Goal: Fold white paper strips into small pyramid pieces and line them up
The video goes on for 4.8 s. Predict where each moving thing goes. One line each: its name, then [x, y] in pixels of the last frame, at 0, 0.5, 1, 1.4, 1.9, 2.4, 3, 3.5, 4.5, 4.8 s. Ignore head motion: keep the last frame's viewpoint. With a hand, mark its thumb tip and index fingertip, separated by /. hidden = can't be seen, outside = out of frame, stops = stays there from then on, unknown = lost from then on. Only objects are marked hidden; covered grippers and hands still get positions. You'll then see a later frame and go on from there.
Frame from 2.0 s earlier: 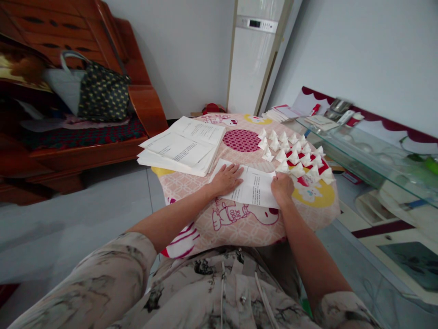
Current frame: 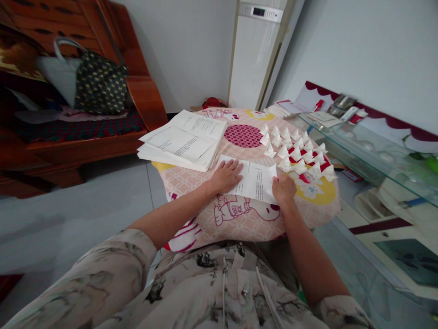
white printed paper piece, larger: [262, 182] [262, 182] [265, 182] [264, 183] [264, 183] [265, 183] [264, 184] [266, 184] [271, 185] [271, 185]
left hand: [241, 177]/[242, 166] [241, 176]/[242, 166] [241, 176]/[242, 165] [241, 176]/[241, 166] [240, 176]/[241, 166] [240, 182]/[241, 170] [239, 183]/[241, 170] [239, 183]/[241, 170] [228, 183]/[229, 169] [232, 180]/[233, 164]
right hand: [276, 178]/[275, 181] [276, 179]/[275, 182] [276, 179]/[278, 183] [279, 183]/[278, 186] [279, 184]/[279, 186] [279, 184]/[279, 187] [280, 186]/[279, 189] [282, 187]/[281, 190] [288, 186]/[287, 194] [288, 186]/[286, 193]

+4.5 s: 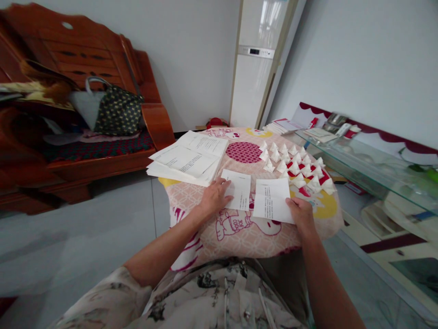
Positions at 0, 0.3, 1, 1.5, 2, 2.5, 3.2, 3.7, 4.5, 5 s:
white printed paper piece, larger: [272, 199] [272, 199] [272, 200] [273, 198] [268, 183] [252, 172] [248, 174] [251, 176] [249, 184] [246, 188]
white printed paper piece, smaller: [235, 190] [237, 191] [234, 189] [214, 162] stops
left hand: [230, 197]/[230, 183] [234, 194]/[235, 179] [229, 172]/[231, 170] [205, 150]/[205, 147] [245, 169]/[241, 163] [241, 159]/[238, 151] [239, 163]/[241, 165] [241, 155]/[245, 158] [246, 165]/[248, 167] [242, 174]/[244, 170]
right hand: [288, 200]/[288, 207] [288, 200]/[288, 207] [288, 200]/[287, 207] [288, 199]/[290, 209] [282, 184]/[281, 188] [266, 168]/[266, 170] [267, 166]/[266, 168] [265, 170]/[263, 173] [260, 174]/[260, 179] [258, 180]/[258, 184]

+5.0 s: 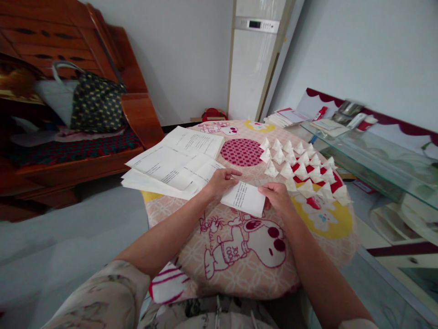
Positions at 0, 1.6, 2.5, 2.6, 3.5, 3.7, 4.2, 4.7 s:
white printed paper piece, larger: [244, 198] [250, 187] [250, 192] stops
left hand: [239, 182]/[241, 176] [248, 208]/[257, 196] [246, 199]/[243, 204] [246, 197]/[243, 203] [240, 191]/[238, 191] [240, 192]/[239, 181] stops
right hand: [258, 189]/[259, 194] [262, 199]/[266, 205] [261, 192]/[264, 202] [261, 198]/[261, 202] [258, 194]/[258, 187] [259, 195]/[258, 191] stops

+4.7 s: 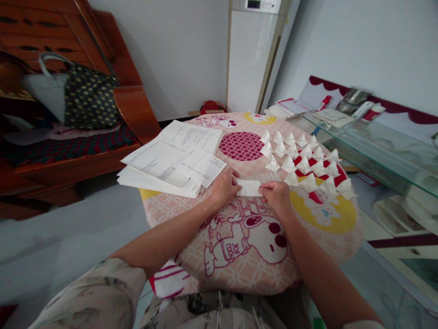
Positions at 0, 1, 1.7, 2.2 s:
left hand: [238, 187]/[238, 178] [238, 186]/[238, 178] [240, 191]/[250, 191] [238, 200]/[255, 199]

